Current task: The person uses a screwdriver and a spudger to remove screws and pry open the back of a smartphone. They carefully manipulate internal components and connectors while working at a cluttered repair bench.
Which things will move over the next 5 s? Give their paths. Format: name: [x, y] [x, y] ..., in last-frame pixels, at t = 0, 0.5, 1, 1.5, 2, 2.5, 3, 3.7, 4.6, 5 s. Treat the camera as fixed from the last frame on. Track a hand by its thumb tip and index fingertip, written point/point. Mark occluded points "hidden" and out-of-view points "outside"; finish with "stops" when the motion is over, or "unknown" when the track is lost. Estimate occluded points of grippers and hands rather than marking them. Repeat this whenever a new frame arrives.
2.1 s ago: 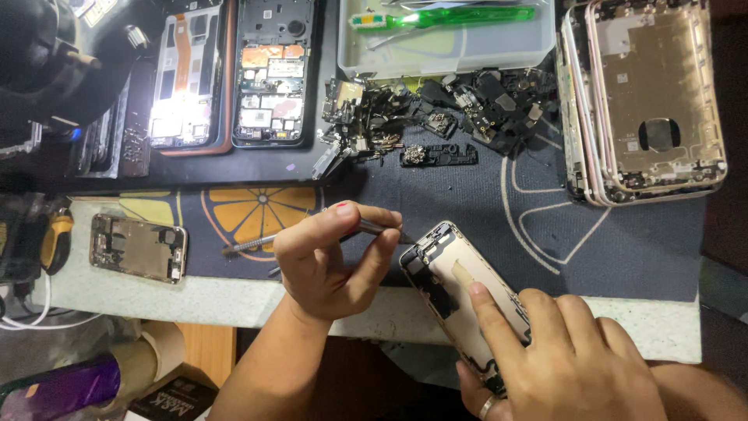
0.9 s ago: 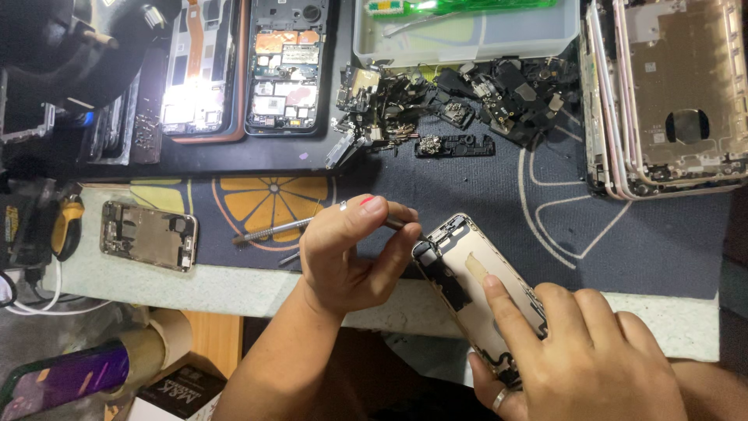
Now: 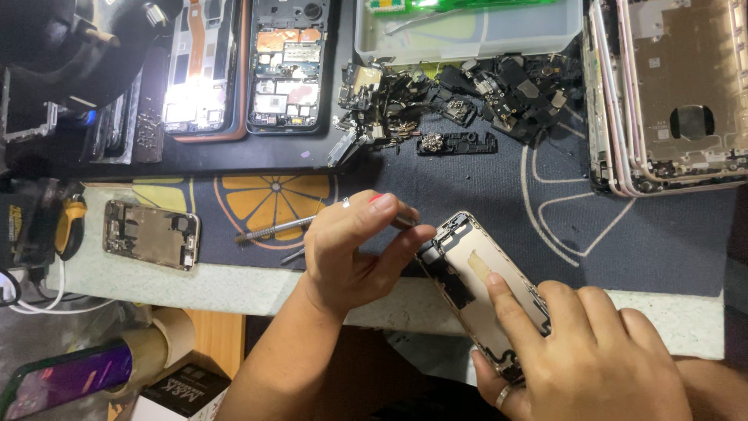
precision screwdriver with red cap: [403, 221] [405, 218] [406, 217] [401, 223] [388, 222] [399, 222] [402, 221] [401, 227] [404, 242] [418, 237]
left hand: [430, 230]/[393, 193] [428, 228]/[390, 183] [421, 231]/[386, 192] [425, 230]/[386, 187] [413, 228]/[351, 196] [422, 227]/[379, 197] [423, 228]/[387, 198] [421, 228]/[385, 208] [422, 245]/[425, 233] [428, 256]/[443, 243]
right hand: [486, 357]/[497, 279] [488, 356]/[503, 285] [487, 358]/[503, 284] [487, 362]/[503, 285] [490, 361]/[503, 281] [488, 362]/[501, 280] [490, 364]/[503, 281] [495, 367]/[504, 283] [499, 369]/[501, 284] [501, 369]/[501, 289]

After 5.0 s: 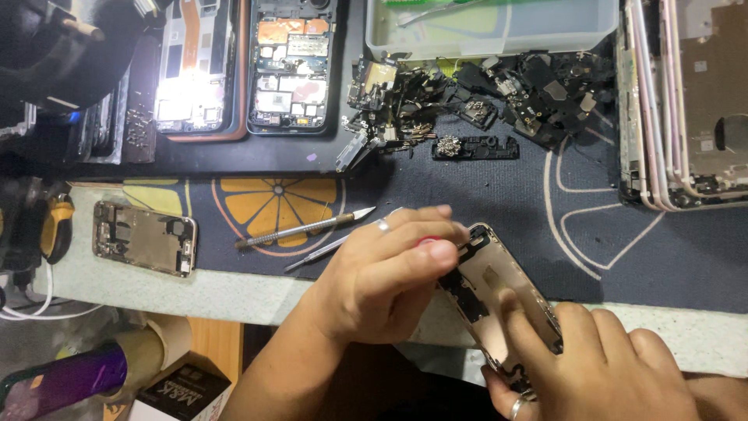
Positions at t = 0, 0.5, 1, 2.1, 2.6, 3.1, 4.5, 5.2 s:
precision screwdriver with red cap: [432, 243] [420, 237] hidden [423, 222] [390, 231] [385, 216] stops
gold phone back housing: [501, 306] [500, 306] [500, 308] [495, 304] [495, 313] [498, 309] [488, 285] [490, 284]
small black flex cable with metal module: [442, 270] [442, 270] [442, 270] [442, 270] [442, 270] [442, 270] [427, 283] [436, 274]
left hand: [441, 262]/[462, 253] [446, 255]/[445, 228] [468, 265]/[459, 243] [428, 234]/[405, 199] [401, 243]/[344, 200] [396, 224]/[343, 170] [401, 228]/[341, 181] [399, 223]/[338, 177]
right hand: [510, 372]/[512, 291] [507, 377]/[512, 293] [504, 375]/[505, 280] [499, 368]/[515, 294] [496, 369]/[510, 294] [504, 371]/[517, 297] [446, 278]/[458, 256] [470, 259]/[474, 254]

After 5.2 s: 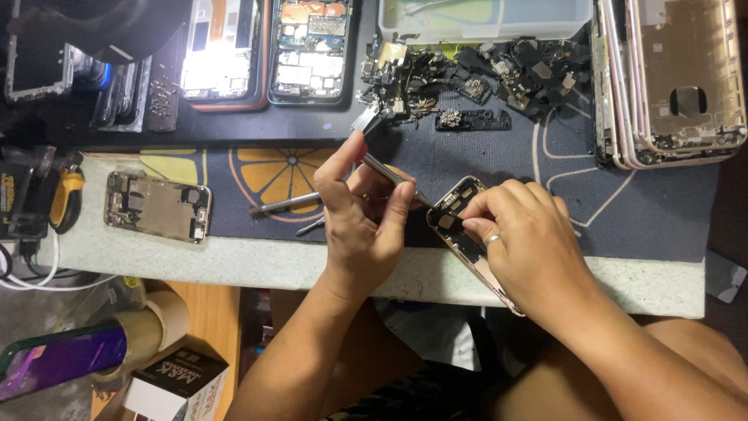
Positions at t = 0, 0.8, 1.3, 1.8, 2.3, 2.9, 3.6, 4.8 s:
precision screwdriver with red cap: [396, 180] [398, 192] [389, 194] [410, 226] [405, 227] [409, 223] stops
small black flex cable with metal module: [446, 221] [453, 229] [457, 231] [459, 236] [459, 236] [461, 236] hidden hidden
left hand: [406, 187]/[355, 139] [411, 199]/[363, 149] [400, 200]/[347, 161] [425, 230]/[399, 217] [423, 228]/[396, 210] [423, 224]/[402, 201] [431, 224]/[405, 206] [429, 225]/[405, 210]
right hand: [468, 224]/[471, 219] [457, 246]/[461, 211] [469, 240]/[459, 214] [473, 243]/[457, 220] [446, 253]/[454, 221] [448, 258]/[451, 220] [450, 236]/[450, 214] [463, 232]/[451, 219]

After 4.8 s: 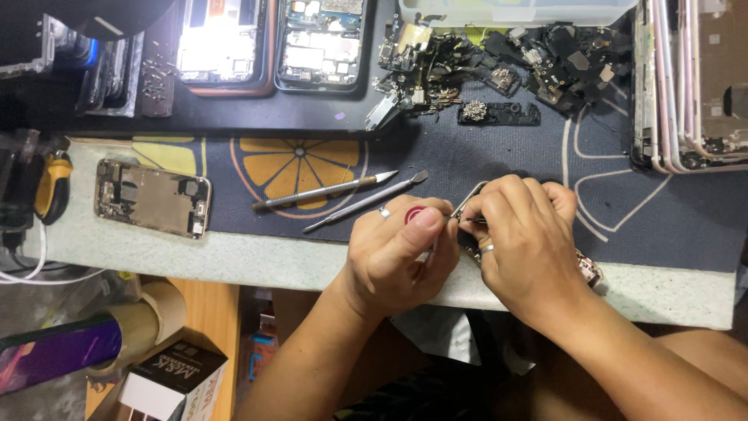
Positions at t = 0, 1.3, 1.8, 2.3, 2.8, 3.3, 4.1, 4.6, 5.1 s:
precision screwdriver with red cap: [432, 215] [443, 222] [483, 198] [488, 199] [479, 199] [441, 201] [479, 221] [451, 192] [467, 200]
left hand: [450, 219]/[433, 206] [454, 221]/[436, 213] [468, 217]/[497, 201] [501, 213]/[517, 197] [492, 208]/[501, 193] [455, 197]/[428, 187] [473, 222]/[495, 223] [466, 202]/[441, 169] [478, 208]/[481, 193]
right hand: [481, 225]/[470, 211] [488, 227]/[482, 210] [492, 222]/[486, 207] [493, 220]/[489, 202] [493, 226]/[484, 205] stops

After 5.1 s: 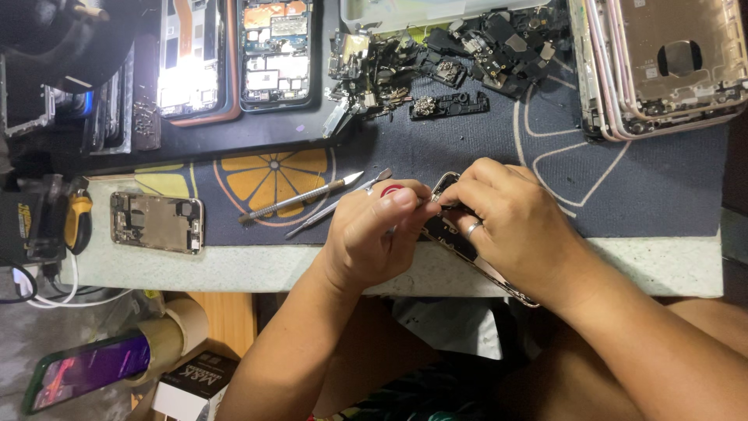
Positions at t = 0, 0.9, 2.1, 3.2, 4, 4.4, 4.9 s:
precision screwdriver with red cap: [409, 198] [415, 196] [413, 189] [336, 187] [407, 197] [421, 204] [423, 205]
gold phone back housing: [482, 241] [480, 242] [483, 244] [482, 264] [475, 250] [509, 243] [489, 282]
small black flex cable with metal module: [453, 209] hidden [452, 211] [463, 229] hidden hidden hidden
left hand: [431, 204]/[406, 190] [440, 207]/[422, 189] [418, 196]/[409, 185] [354, 191]/[262, 174] [423, 205]/[391, 182] [430, 208]/[412, 182] [433, 203]/[411, 190]
right hand: [459, 217]/[443, 203] [453, 221]/[446, 203] [454, 218]/[447, 202] [460, 204]/[461, 191] [450, 230]/[458, 206] [461, 228]/[467, 221] [445, 226]/[459, 217]

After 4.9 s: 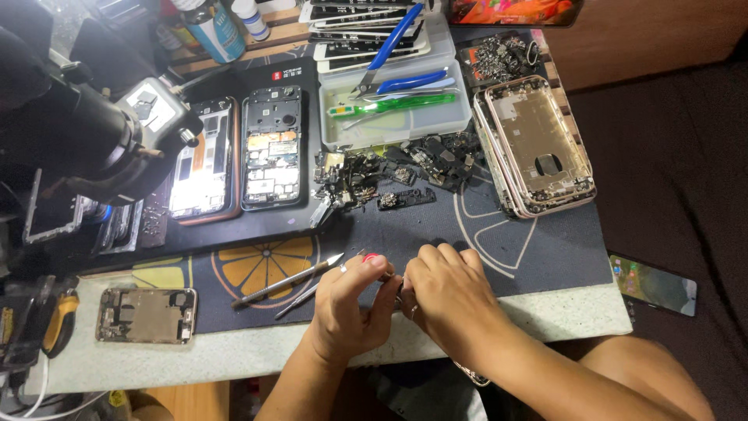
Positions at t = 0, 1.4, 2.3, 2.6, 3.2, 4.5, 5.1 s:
precision screwdriver with red cap: [385, 274] [376, 263] [359, 270] [372, 266] [325, 261] [357, 358] [358, 362]
gold phone back housing: [439, 327] [436, 321] [436, 321] [436, 321] [429, 312] [451, 355] [439, 356]
small black flex cable with metal module: hidden [434, 297] [370, 174] [344, 174] hidden hidden hidden
left hand: [392, 274]/[375, 261] [391, 270]/[368, 247] [373, 268]/[363, 265] [383, 270]/[377, 261] [356, 252]/[321, 250] [376, 350]/[329, 384] [374, 348]/[332, 388]
right hand: [403, 296]/[414, 287] [436, 291]/[433, 270] [390, 172]/[386, 145] [351, 159]/[338, 139] [444, 312]/[442, 260] outside/[460, 368] outside/[454, 360]

